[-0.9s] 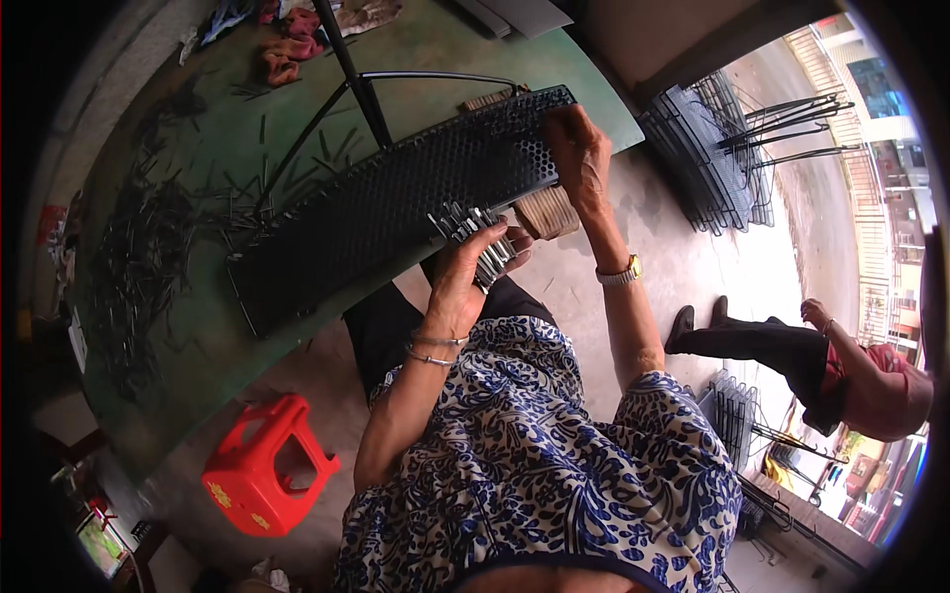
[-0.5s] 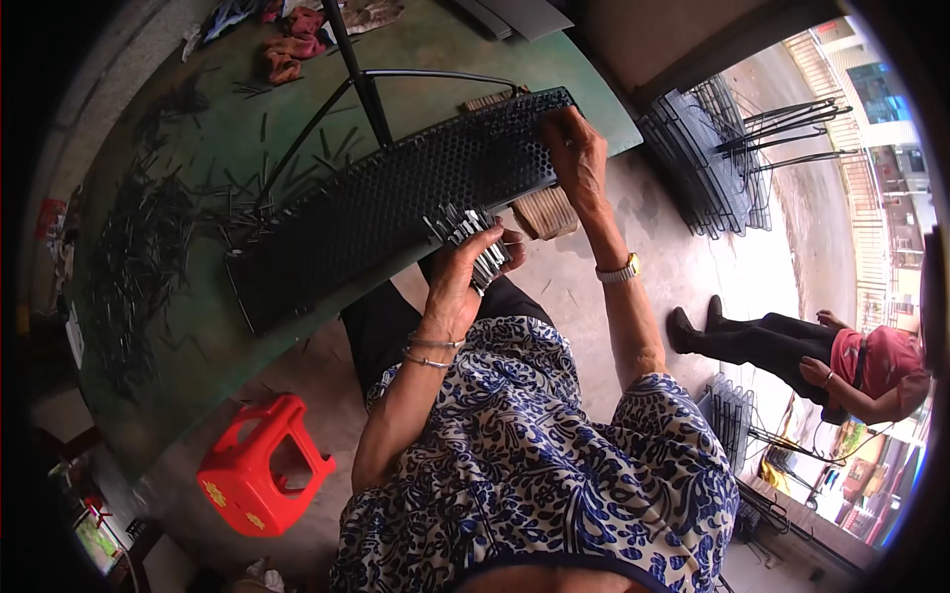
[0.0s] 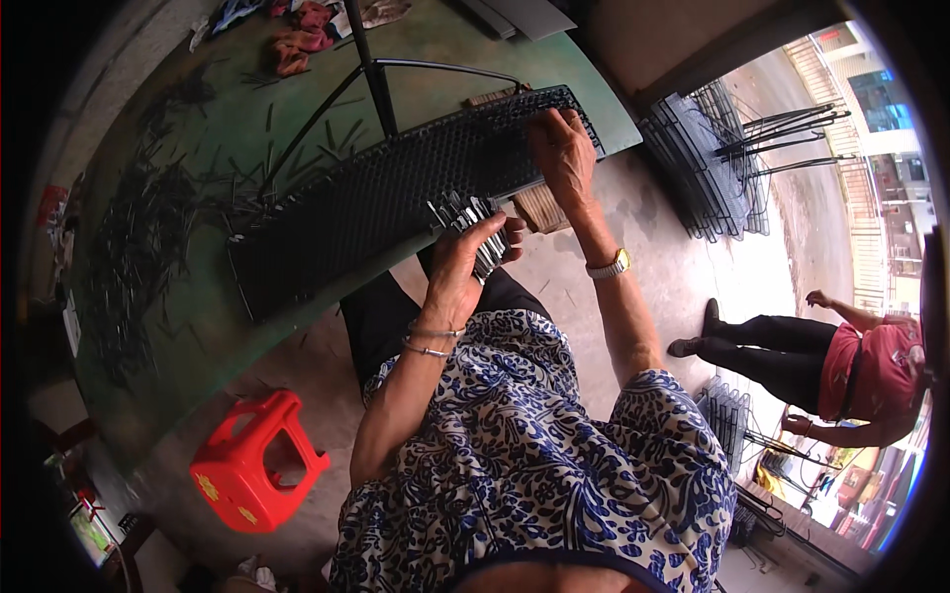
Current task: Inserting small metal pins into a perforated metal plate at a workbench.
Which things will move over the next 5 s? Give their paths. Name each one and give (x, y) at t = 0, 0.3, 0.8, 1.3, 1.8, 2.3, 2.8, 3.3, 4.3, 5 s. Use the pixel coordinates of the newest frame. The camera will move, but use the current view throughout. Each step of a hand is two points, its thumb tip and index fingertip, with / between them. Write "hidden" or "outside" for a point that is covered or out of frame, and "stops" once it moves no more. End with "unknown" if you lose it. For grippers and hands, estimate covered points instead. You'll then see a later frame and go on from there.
left hand: (498, 218)/(503, 216) (495, 215)/(505, 212) (497, 219)/(507, 216) (495, 214)/(507, 216) (493, 211)/(500, 205) (506, 212)/(513, 206) (507, 213)/(511, 213) (512, 210)/(522, 215) (514, 212)/(522, 207) (512, 214)/(522, 215)
right hand: (533, 129)/(534, 122) (536, 129)/(537, 122) (502, 202)/(509, 206) (506, 198)/(508, 200) (548, 171)/(548, 173) (569, 129)/(575, 129) (562, 127)/(563, 123) (553, 131)/(552, 124) (575, 123)/(578, 121) (550, 129)/(552, 123)

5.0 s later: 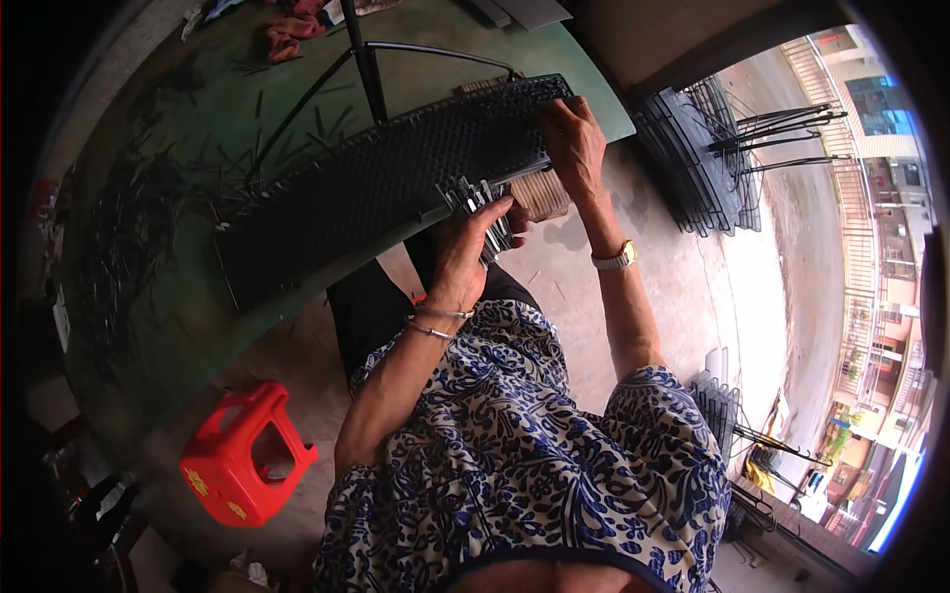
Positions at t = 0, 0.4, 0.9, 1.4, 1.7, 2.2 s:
right hand: (544, 117)/(546, 111) (546, 119)/(545, 111) (514, 183)/(516, 183) (537, 175)/(539, 174) (580, 126)/(585, 125) (565, 126)/(568, 122)

